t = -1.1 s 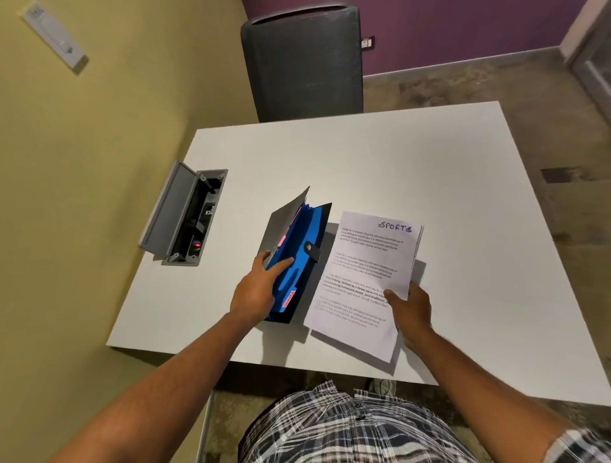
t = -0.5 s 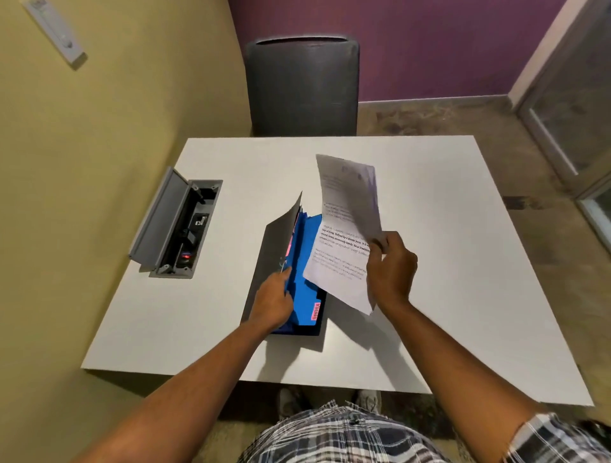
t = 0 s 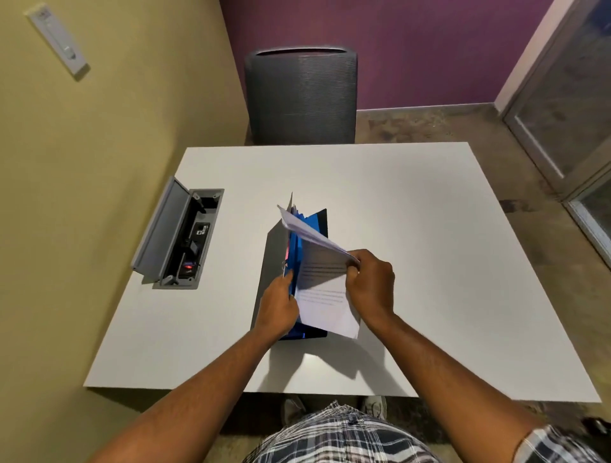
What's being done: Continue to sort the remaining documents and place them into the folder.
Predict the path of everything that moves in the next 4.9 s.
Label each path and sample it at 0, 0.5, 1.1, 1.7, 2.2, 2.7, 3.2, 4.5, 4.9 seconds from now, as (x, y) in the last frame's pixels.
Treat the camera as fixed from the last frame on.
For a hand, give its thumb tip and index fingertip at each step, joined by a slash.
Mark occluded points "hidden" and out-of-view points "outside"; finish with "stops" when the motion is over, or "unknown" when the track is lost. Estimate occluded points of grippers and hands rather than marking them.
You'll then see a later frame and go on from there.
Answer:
stack of printed white papers: (323, 274) (315, 261) (304, 264) (302, 267) (308, 270) hidden hidden hidden hidden
black expanding folder with blue pockets: (285, 269) (283, 265) (295, 270) (300, 268) (305, 272) (306, 290) (310, 291) (304, 295) (304, 296)
left hand: (291, 292)/(294, 270) (291, 288)/(288, 264) (278, 292)/(282, 267) (284, 292)/(290, 266) (292, 292)/(294, 265) (332, 320)/(328, 288) (343, 336)/(335, 311) (323, 350)/(317, 302) (326, 350)/(317, 303)
right hand: (354, 262)/(348, 259) (336, 261)/(339, 262) (310, 265)/(318, 260) (303, 276)/(307, 276) (311, 262)/(322, 254) (366, 294)/(361, 294) (372, 304)/(367, 300) (336, 299)/(343, 301) (334, 300)/(345, 297)

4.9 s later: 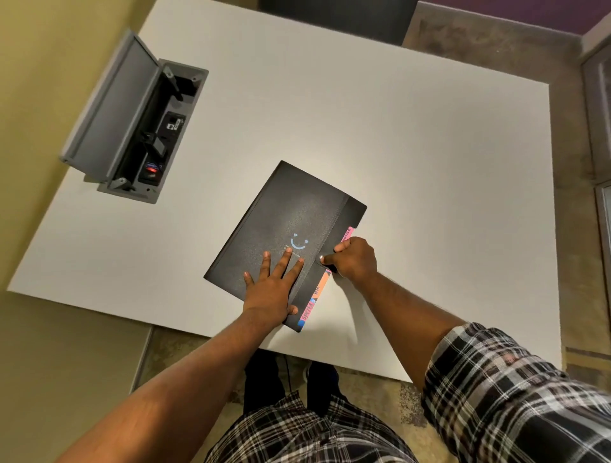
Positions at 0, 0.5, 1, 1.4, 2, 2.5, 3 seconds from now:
black expanding folder with blue pockets: (285, 244) (292, 246) (304, 257) (383, 231) (495, 174) (511, 183) (509, 185)
left hand: (297, 310)/(300, 257) (247, 264)/(231, 246) (252, 259)/(253, 252) (328, 237)/(328, 226) (446, 189)/(444, 174) (469, 197)/(468, 189) (475, 206)/(474, 197)
right hand: (320, 257)/(334, 256) (319, 285)/(349, 275) (342, 297)/(347, 294) (416, 264)/(429, 251) (530, 215)/(531, 208) (541, 228)/(541, 227) (540, 228)/(553, 223)

